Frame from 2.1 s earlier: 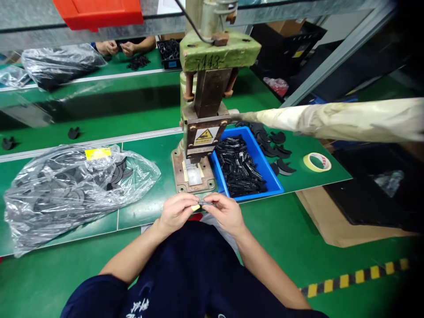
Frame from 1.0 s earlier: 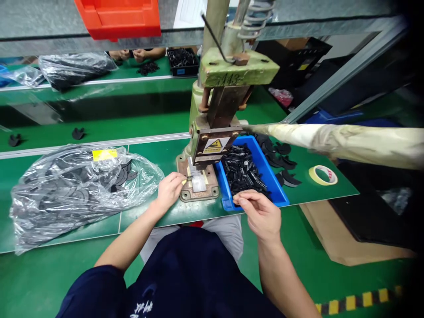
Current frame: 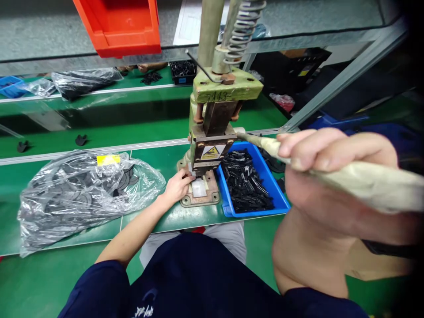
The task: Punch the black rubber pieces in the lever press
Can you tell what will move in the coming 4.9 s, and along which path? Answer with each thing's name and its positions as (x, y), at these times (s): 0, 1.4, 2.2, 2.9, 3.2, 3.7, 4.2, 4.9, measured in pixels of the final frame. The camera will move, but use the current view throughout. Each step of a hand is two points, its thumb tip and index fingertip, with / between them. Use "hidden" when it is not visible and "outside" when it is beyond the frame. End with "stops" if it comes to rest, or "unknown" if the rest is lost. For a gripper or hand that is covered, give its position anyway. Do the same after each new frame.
black crescent rubber piece: hidden (124, 174) (186, 181) stops
left hand: (186, 182)/(195, 179) (121, 181)/(122, 177) (194, 177)/(184, 175) (195, 177)/(185, 176) (193, 178)/(186, 177) (194, 178)/(189, 174) (146, 175)/(146, 172) (138, 183)/(141, 181)

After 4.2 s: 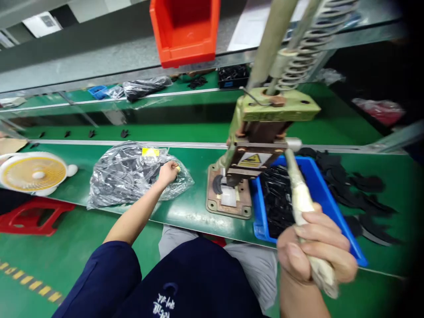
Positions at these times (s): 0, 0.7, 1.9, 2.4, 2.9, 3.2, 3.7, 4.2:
tape-wrapped press lever: (303, 201) (308, 202) (283, 198) (284, 200) (281, 193) (310, 197) (381, 168) (381, 168)
narrow black plastic strip: hidden hidden hidden hidden hidden hidden (217, 190) (220, 226)
black crescent rubber piece: (217, 184) (217, 184) (217, 184) (217, 184) (217, 185) (217, 186) (209, 192) (218, 225)
black crescent rubber piece: hidden (173, 173) (220, 184) (221, 186) (221, 185) (220, 184) (211, 185) (220, 224)
left hand: (177, 170)/(177, 167) (169, 176)/(172, 175) (227, 184)/(220, 178) (223, 185)/(224, 178) unknown
right hand: (282, 239)/(305, 253) (280, 240)/(306, 252) (288, 240)/(299, 248) (286, 238)/(301, 252) (280, 238)/(297, 249) (314, 235)/(359, 241) (257, 197)/(257, 187) (217, 223)/(214, 226)

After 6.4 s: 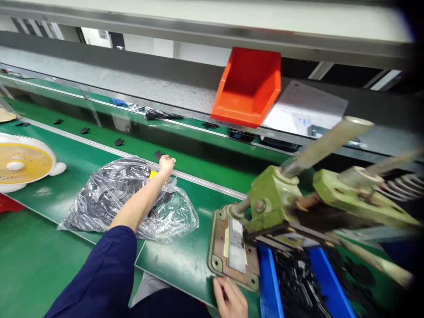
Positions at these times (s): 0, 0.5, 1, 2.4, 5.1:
narrow black plastic strip: hidden hidden (317, 295) (241, 262) hidden
right hand: (217, 282)/(214, 285) (291, 269)/(292, 260) (313, 293)/(307, 287) (272, 313)/(264, 293) unknown

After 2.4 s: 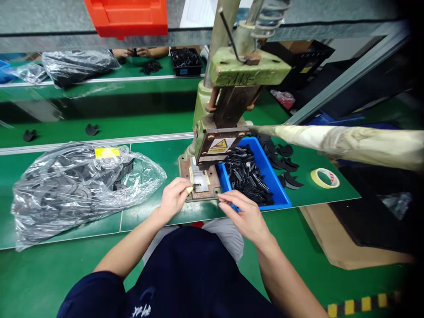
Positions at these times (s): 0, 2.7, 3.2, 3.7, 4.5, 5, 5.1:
tape-wrapped press lever: (338, 141) hidden hidden (258, 174) (255, 173) stops
black crescent rubber piece: hidden hidden (134, 174) (141, 175) (164, 173) (186, 167) (188, 168)
left hand: (191, 191)/(195, 191) (140, 177)/(134, 168) (133, 183)/(131, 174) (142, 185)/(144, 182) (165, 175)/(158, 165) (194, 170)/(185, 164) (195, 170)/(186, 166)

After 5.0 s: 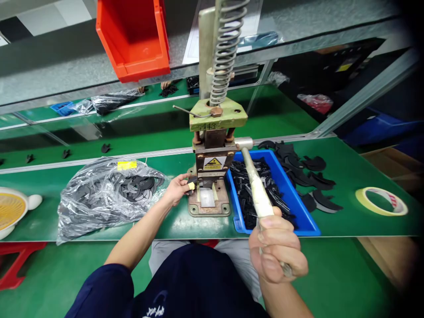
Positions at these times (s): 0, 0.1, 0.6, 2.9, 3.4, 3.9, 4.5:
black crescent rubber piece: (192, 182) (194, 183) (197, 190) stops
left hand: (198, 185)/(191, 179) (200, 185)/(193, 180) (200, 186)/(191, 184) (197, 190)/(197, 182) (178, 180)/(174, 178) (156, 187)/(155, 182) (160, 181)/(160, 175)

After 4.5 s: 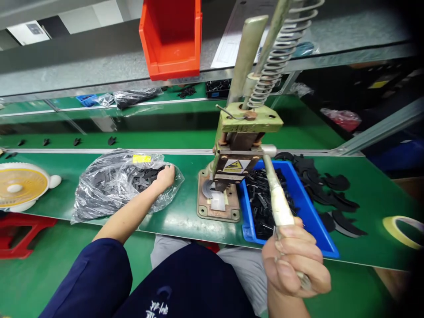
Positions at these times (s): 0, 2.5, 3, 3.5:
tape-wrapped press lever: (280, 205) hidden (281, 202) (315, 209)
black crescent rubber piece: (163, 169) (211, 188) (211, 193) (209, 186)
left hand: (171, 178)/(171, 172) (211, 189)/(214, 183) (211, 190)/(213, 187) (216, 190)/(209, 186)

